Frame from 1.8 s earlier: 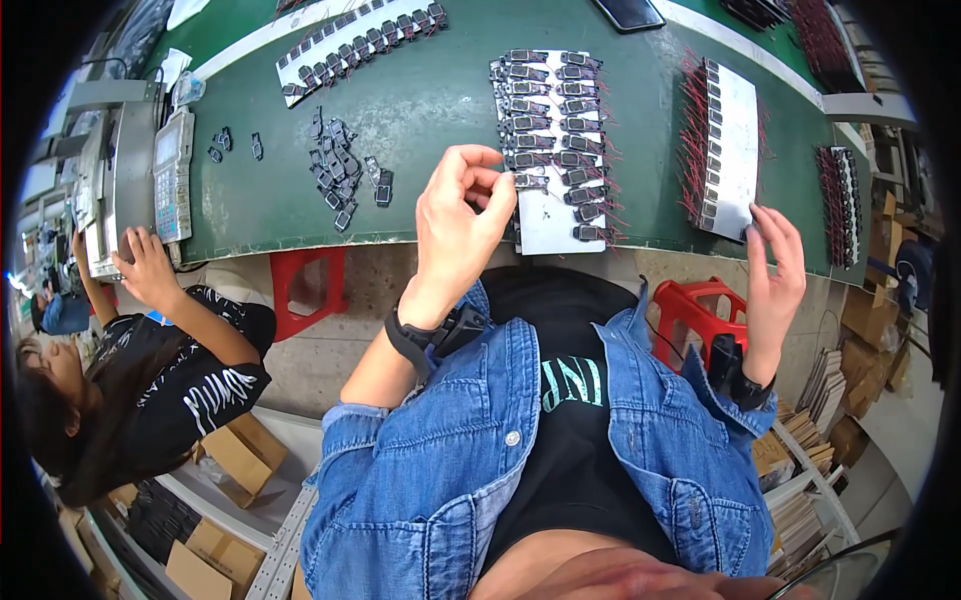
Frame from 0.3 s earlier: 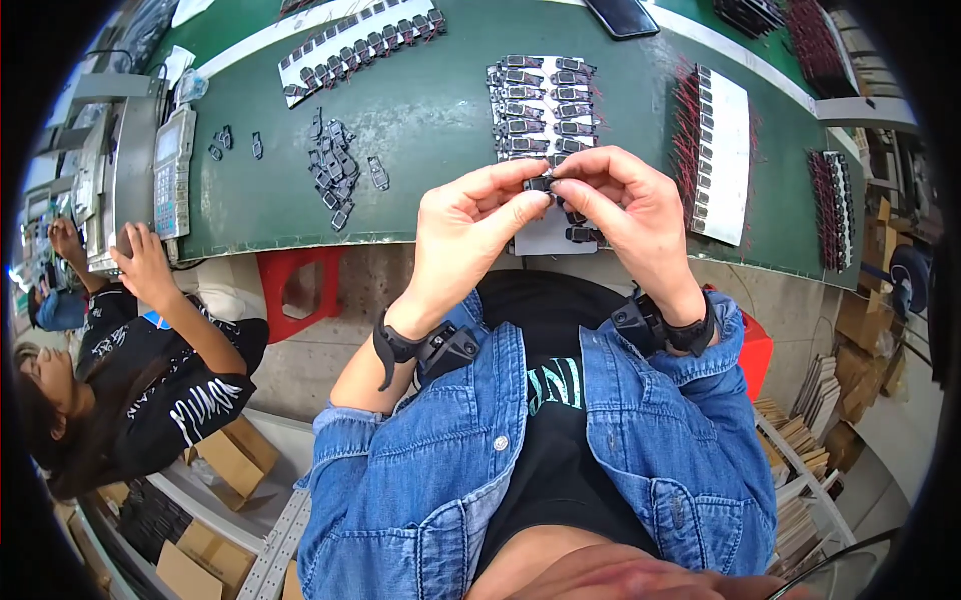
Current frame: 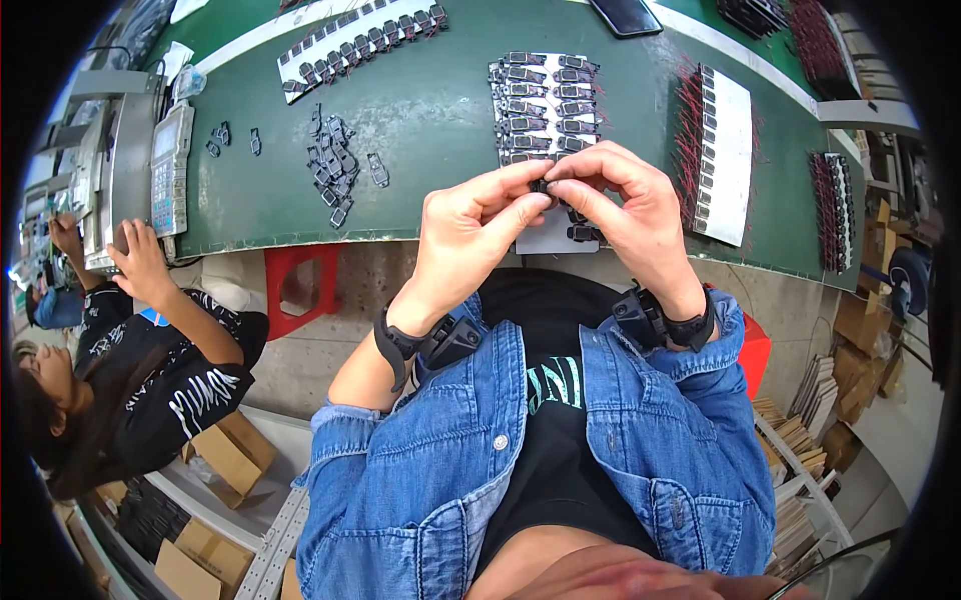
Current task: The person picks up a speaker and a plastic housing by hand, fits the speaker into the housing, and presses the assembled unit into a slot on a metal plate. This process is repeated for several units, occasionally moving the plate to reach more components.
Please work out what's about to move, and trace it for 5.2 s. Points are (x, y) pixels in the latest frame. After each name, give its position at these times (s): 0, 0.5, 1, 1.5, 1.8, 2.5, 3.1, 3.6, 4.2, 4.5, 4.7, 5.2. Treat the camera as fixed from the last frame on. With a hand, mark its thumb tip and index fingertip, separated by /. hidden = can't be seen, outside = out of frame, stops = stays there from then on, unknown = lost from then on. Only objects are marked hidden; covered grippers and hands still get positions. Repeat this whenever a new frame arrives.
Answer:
black plastic housing: (539, 186) (558, 196) (562, 219) (532, 204) stops
small speaker with red wires: (544, 184) (561, 196) (563, 218) (534, 205) stops
black plastic housing: (377, 169) (377, 169) (377, 169) (377, 169) (377, 169) (377, 169) (407, 172) (553, 199) (548, 201) (559, 212) (562, 229) (590, 261)
small speaker with red wires: (700, 225) (700, 225) (700, 225) (700, 225) (700, 225) (700, 225) (746, 197) (569, 195) (553, 201) (563, 213) (566, 230) (595, 262)
left hand: (540, 201)/(541, 164) (552, 212)/(551, 181) (549, 223)/(551, 200) (507, 202)/(495, 194) (499, 201)/(488, 187) (380, 189)/(367, 186) (410, 180)/(398, 165) (549, 218)/(557, 180) (540, 218)/(549, 173) (546, 226)/(551, 158) (549, 242)/(559, 177) (555, 265)/(555, 222)
right hand: (564, 184)/(556, 173) (572, 193)/(563, 170) (571, 224)/(559, 189) (751, 252)/(751, 233) (736, 234)/(738, 215) (705, 233)/(709, 222) (750, 202)/(756, 173) (579, 209)/(570, 185) (569, 201)/(563, 188) (570, 213)/(563, 194) (573, 239)/(565, 219) (599, 266)/(584, 243)

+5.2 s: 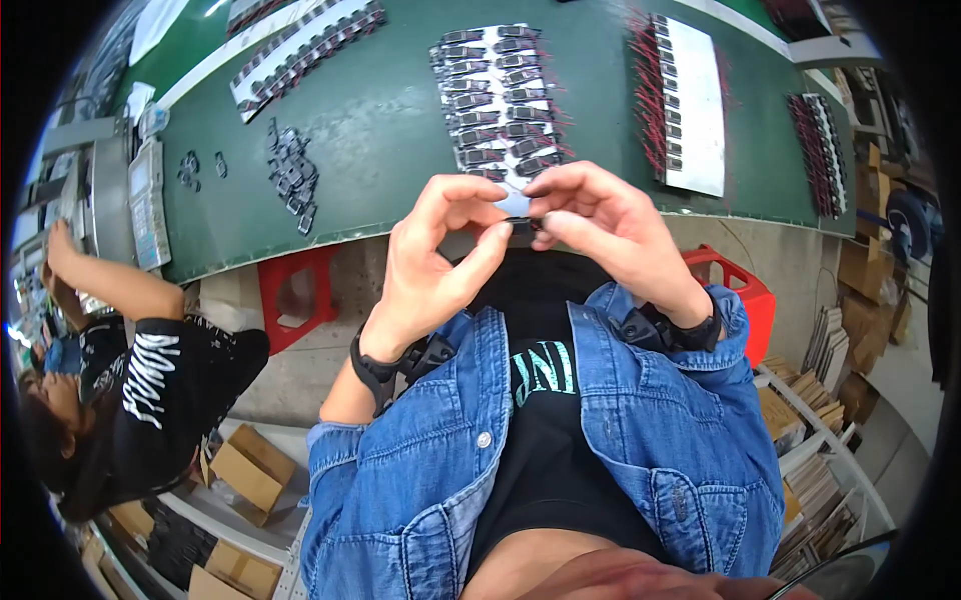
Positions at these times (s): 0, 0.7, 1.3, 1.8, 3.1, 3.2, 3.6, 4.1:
black plastic housing: (529, 223) (503, 210) (496, 229) (469, 198) (479, 197) stops
small speaker with red wires: (533, 223) (504, 210) (497, 229) (472, 199) (482, 196) stops
black plastic housing: (306, 219) (306, 219) (306, 219) (306, 219) (354, 172) (419, 149) (490, 156) (491, 159)
small speaker with red wires: (674, 163) (674, 163) (674, 163) (674, 163) (628, 149) (561, 147) (499, 155) (506, 157)
left hand: (500, 234)/(491, 189) (496, 230)/(493, 198) (489, 237)/(491, 224) (454, 198)/(447, 203) (357, 190)/(339, 172) (408, 174)/(392, 145) (481, 179)/(477, 141) (474, 178)/(474, 143)
right hand: (543, 227)/(525, 207) (523, 198)/(513, 170) (517, 232)/(514, 214) (682, 187)/(689, 168) (633, 151)/(622, 138) (577, 150)/(568, 134) (515, 154)/(506, 139) (525, 155)/(518, 133)

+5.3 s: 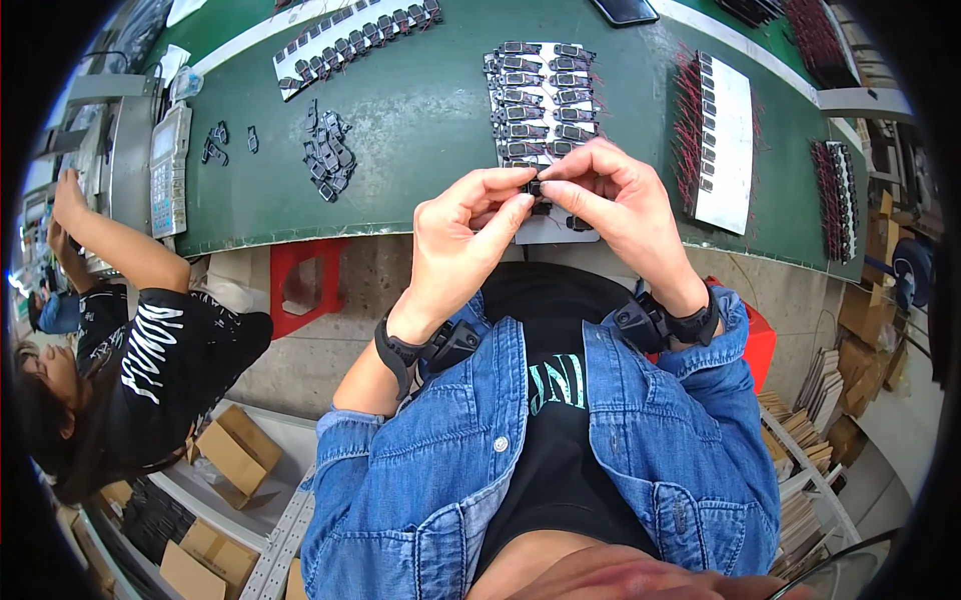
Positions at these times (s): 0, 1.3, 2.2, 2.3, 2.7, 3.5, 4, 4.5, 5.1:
black plastic housing: (532, 187) (514, 228) (533, 226) (533, 226) (533, 226) (533, 226) hidden hidden hidden
small speaker with red wires: (536, 187) (518, 228) (536, 225) (536, 225) (536, 225) (536, 225) hidden hidden hidden
black plastic housing: hidden hidden hidden hidden (337, 110) (449, 155) hidden hidden hidden
small speaker with red wires: (706, 184) (706, 184) (706, 184) (706, 184) (708, 181) (596, 166) (542, 154) (603, 175) (532, 170)
left hand: (525, 204)/(526, 173) (500, 227)/(493, 224) (303, 151)/(298, 154) (301, 134)/(296, 138) (334, 122)/(322, 123) (439, 171)/(429, 155) (425, 147)/(421, 144) (453, 212)/(452, 202) (410, 138)/(407, 120)
right hand: (553, 187)/(551, 178) (731, 214)/(734, 195) (711, 191)/(712, 180) (720, 187)/(719, 178) (714, 185)/(706, 172) (612, 177)/(605, 159) (554, 165)/(545, 146) (627, 176)/(620, 153) (559, 172)/(549, 155)

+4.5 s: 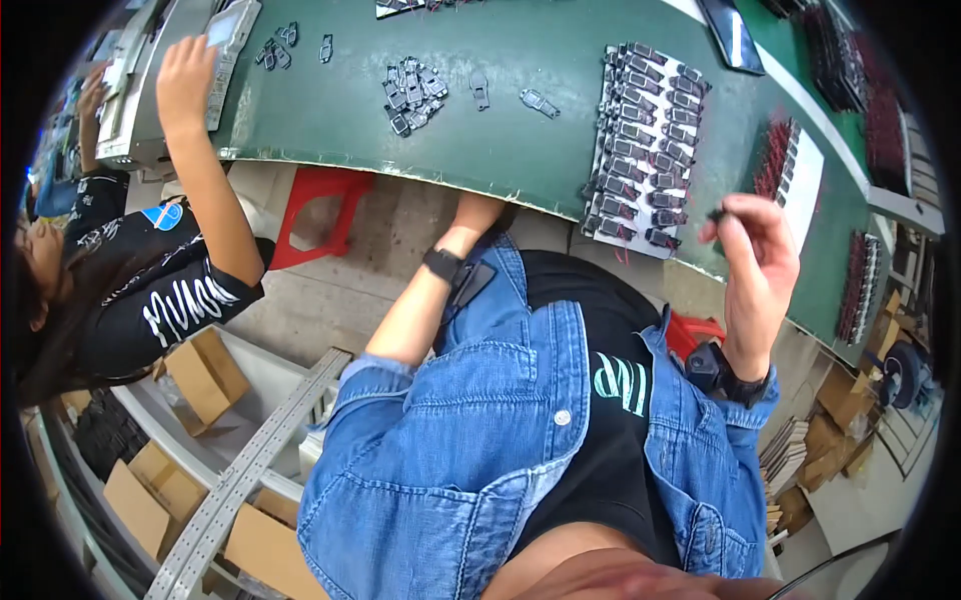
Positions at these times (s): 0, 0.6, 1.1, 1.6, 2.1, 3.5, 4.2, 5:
black plastic housing: (539, 102) (532, 96) (610, 153) (612, 162) (617, 176) (639, 196) (616, 225) (514, 166)
small speaker with red wires: (716, 216) (658, 184) (622, 157) (623, 165) (628, 179) (652, 201) (633, 232) (516, 170)
small speaker with red wires: hidden hidden hidden hidden hidden hidden (790, 125) (691, 22)
metal plate with a row of speakers: (799, 180) (799, 180) (799, 180) (799, 180) (799, 180) (799, 180) (787, 207) (711, 147)
left hand: (509, 186)/(509, 176) (515, 99)/(521, 81) (601, 171)/(610, 138) (602, 172)/(618, 145) (611, 186)/(626, 161) (634, 204)/(650, 180) (624, 225)/(627, 212) (494, 172)/(500, 159)
right hand: (728, 223)/(728, 199) (673, 195)/(669, 175) (639, 167)/(640, 145) (637, 173)/(630, 162) (641, 181)/(638, 171) (656, 214)/(667, 202) (817, 168)/(828, 148) (754, 56)/(741, 49)

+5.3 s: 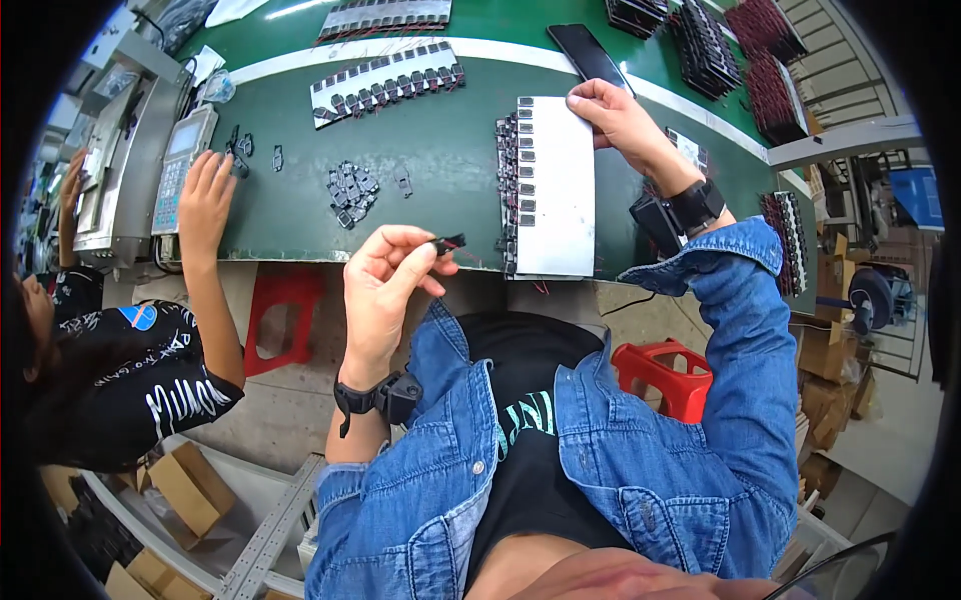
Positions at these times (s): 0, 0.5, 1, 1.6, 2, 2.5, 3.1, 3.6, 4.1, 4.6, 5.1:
black plastic housing: (449, 243) (571, 115) (579, 118) hidden hidden hidden hidden hidden (575, 117) stops
small speaker with red wires: (446, 244) (569, 115) (578, 118) hidden hidden hidden hidden hidden (572, 117) stops
black plastic housing: (402, 181) (402, 181) (402, 181) (402, 181) (423, 195) (449, 213) (434, 202) (465, 191) (513, 209) (517, 224) (522, 215)
small speaker with red wires: (526, 102) hidden hidden hidden hidden hidden hidden (545, 76) (532, 201) (522, 223) (547, 202)
left hand: (426, 245)/(429, 234) (553, 112)/(550, 108) (561, 108)/(552, 109) (359, 204)/(358, 194) (412, 181)/(398, 183) (438, 214)/(437, 205) (436, 218)/(421, 208) (461, 207)/(453, 181) (503, 227)/(501, 196) (513, 236)/(513, 208) (510, 232)/(509, 207)
right hand: (565, 98)/(563, 100) (618, 107)/(613, 92) (650, 182)/(641, 162) (540, 109)/(535, 98) (534, 106)/(530, 98) (531, 102)/(526, 89) (530, 105)/(523, 94) (554, 88)/(543, 77) (553, 212)/(544, 189) (536, 222)/(529, 211) (553, 206)/(546, 198)

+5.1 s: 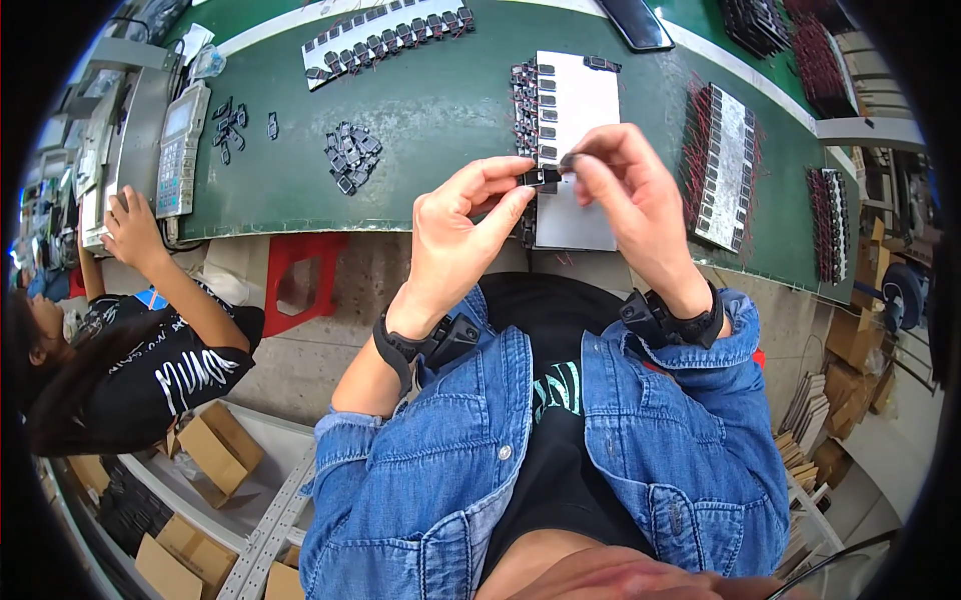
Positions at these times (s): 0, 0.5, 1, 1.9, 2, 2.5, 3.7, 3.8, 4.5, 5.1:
black plastic housing: (539, 177) (539, 179) (539, 186) (541, 196) (540, 200) (559, 313) (548, 53) (561, 65) (556, 71) (567, 104)
small speaker with red wires: (568, 162) (555, 176) (543, 186) (544, 196) (542, 201) (562, 314) (541, 54) (554, 65) (552, 68) (564, 101)
metal plate with a row of speakers: (578, 141) (578, 141) (578, 141) (578, 141) (578, 141) (578, 141) (599, 143) (593, 151) (576, 196) (576, 196)
left hand: (524, 197)/(523, 166) (522, 198)/(522, 167) (530, 204)/(530, 174) (533, 209)/(536, 183) (529, 213)/(534, 191) (544, 301)/(555, 292) (521, 57)/(531, 53) (534, 68)/(541, 64) (533, 75)/(536, 69) (544, 98)/(543, 81)
right hand: (575, 168)/(567, 157) (576, 176)/(569, 159) (557, 196)/(553, 180) (551, 199)/(557, 191) (546, 216)/(550, 202) (612, 42)/(597, 30) (652, 235)/(639, 224) (633, 249)/(623, 244) (634, 239)/(624, 233) (612, 156)/(614, 143)

